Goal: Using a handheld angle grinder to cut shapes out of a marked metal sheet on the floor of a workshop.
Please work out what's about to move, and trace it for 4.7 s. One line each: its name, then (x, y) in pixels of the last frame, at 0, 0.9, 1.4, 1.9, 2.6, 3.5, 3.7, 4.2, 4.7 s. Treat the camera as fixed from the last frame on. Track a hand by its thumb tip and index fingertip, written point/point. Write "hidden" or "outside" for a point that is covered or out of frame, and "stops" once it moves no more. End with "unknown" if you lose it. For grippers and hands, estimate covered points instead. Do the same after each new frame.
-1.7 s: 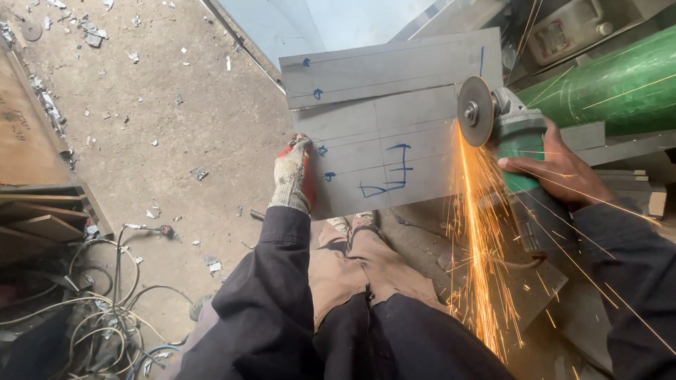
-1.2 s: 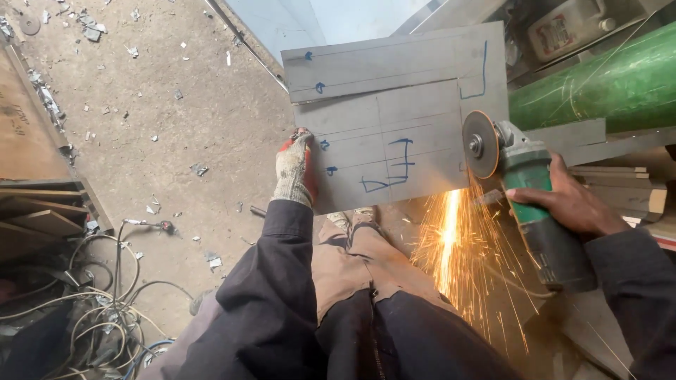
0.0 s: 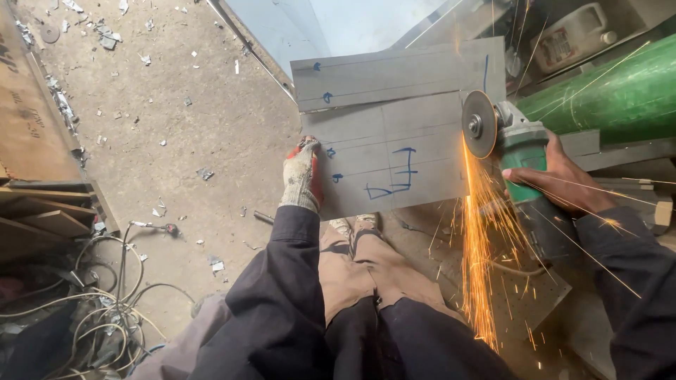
left hand: (310, 138)/(302, 143) (312, 139)/(306, 143) (313, 136)/(303, 144) (316, 141)/(309, 142) (315, 138)/(306, 141) (292, 141)/(287, 147) stops
right hand: (505, 170)/(553, 127) (502, 151)/(553, 108) (501, 140)/(555, 97) (500, 131)/(557, 92) (511, 173)/(545, 142) (522, 183)/(556, 137) (510, 177)/(538, 129) (492, 168)/(525, 124) (488, 157)/(528, 111)

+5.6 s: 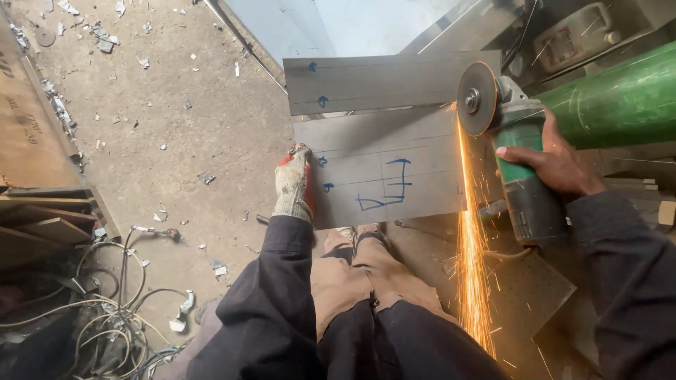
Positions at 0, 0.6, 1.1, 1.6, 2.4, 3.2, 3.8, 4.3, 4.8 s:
long angular metal offcut: hidden (491, 46) (579, 63) (414, 45) outside stops
left hand: (303, 148)/(295, 150) (303, 142)/(293, 146) (336, 117)/(338, 120) (235, 110)/(240, 101) outside (329, 136)/(314, 136) (355, 147)/(352, 151) (356, 140)/(342, 146) (358, 142)/(345, 145)
right hand: (503, 150)/(541, 103) (528, 167)/(539, 137) (596, 254)/(570, 231) (645, 337)/(616, 313) (630, 290)/(599, 273) (541, 273)/(560, 228) (510, 272)/(527, 209) (508, 273)/(528, 214) (501, 278)/(521, 218)

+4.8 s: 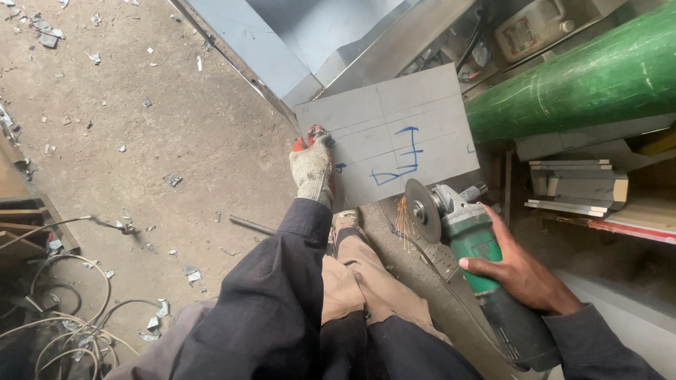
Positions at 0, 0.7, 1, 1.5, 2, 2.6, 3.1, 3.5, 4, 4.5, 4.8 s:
left hand: (319, 131)/(307, 136) (253, 164)/(247, 164) (226, 181)/(227, 169) (237, 156)/(223, 144) (236, 158)/(222, 145) (241, 161)/(227, 144) (244, 166)/(224, 142) (244, 164)/(223, 141) (245, 168)/(222, 141) (245, 161)/(224, 143) (248, 170)/(224, 146)
right hand: (463, 259)/(481, 199) (475, 238)/(480, 170) (419, 206)/(427, 133) (357, 213)/(378, 142) (361, 229)/(383, 157) (354, 227)/(373, 156) (338, 217)/(367, 144) (333, 208)/(362, 136) (343, 217)/(370, 141) (343, 226)/(369, 155) (330, 212)/(362, 135)

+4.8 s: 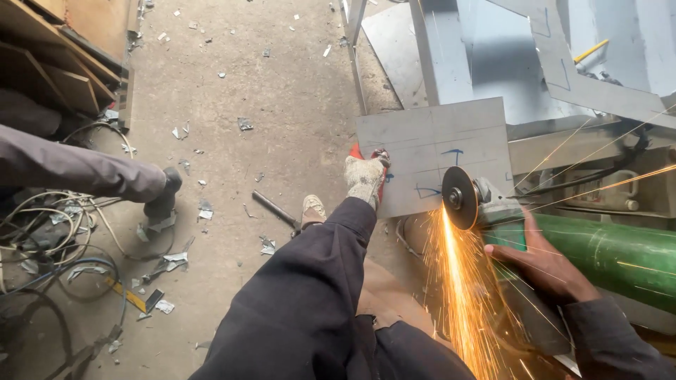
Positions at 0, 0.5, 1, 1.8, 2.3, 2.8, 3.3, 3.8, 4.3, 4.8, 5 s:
left hand: (372, 166)/(363, 135) (380, 161)/(370, 139) (378, 162)/(371, 141) (368, 158)/(362, 144) (378, 161)/(367, 140) stops
right hand: (488, 245)/(525, 202) (486, 264)/(509, 218) (490, 250)/(523, 201) (484, 230)/(520, 180) (481, 216)/(517, 167) (488, 247)/(525, 201) (488, 236)/(522, 187) (483, 222)/(516, 171) (482, 210)/(519, 163) (477, 197)/(516, 151) (475, 191)/(512, 144)

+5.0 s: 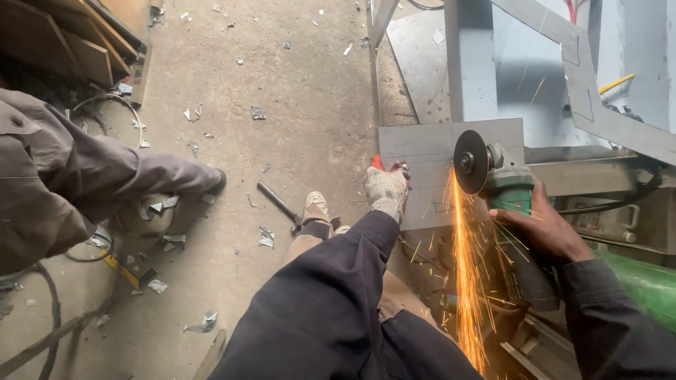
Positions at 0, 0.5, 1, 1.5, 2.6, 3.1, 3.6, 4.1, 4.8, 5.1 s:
right hand: (493, 211)/(533, 168) (495, 199)/(532, 159) (492, 185)/(529, 144) (492, 177)/(536, 136) (499, 229)/(527, 190) (499, 254)/(535, 215) (499, 244)/(534, 200) (495, 244)/(531, 199) (495, 233)/(532, 192) (495, 218)/(533, 175)

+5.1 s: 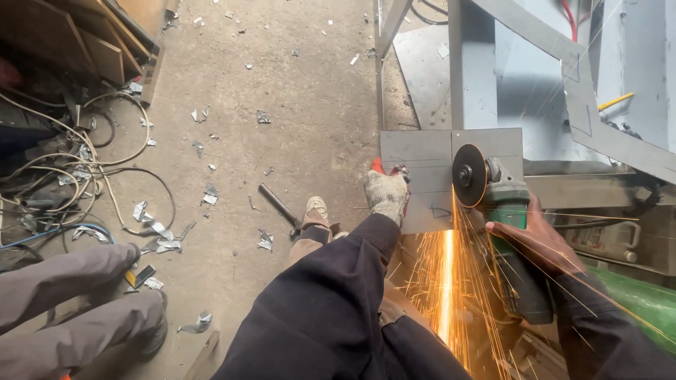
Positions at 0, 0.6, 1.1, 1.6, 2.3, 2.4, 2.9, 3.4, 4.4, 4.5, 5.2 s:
left hand: (398, 169)/(380, 155) (397, 173)/(379, 155) (398, 169)/(384, 155) (398, 171)/(381, 155) (401, 173)/(386, 154) (402, 173)/(383, 155) (402, 173)/(383, 156) (402, 172)/(382, 156) (417, 144)/(408, 127) (477, 139)/(488, 118) (479, 192)/(483, 176)
right hand: (492, 224)/(532, 184) (485, 228)/(519, 193) (484, 220)/(522, 185) (488, 204)/(527, 168) (491, 197)/(528, 161) (492, 191)/(530, 156) (488, 194)/(522, 160) (488, 189)/(524, 154) (577, 223)/(582, 187) (596, 264)/(601, 233) (587, 335)/(594, 314)

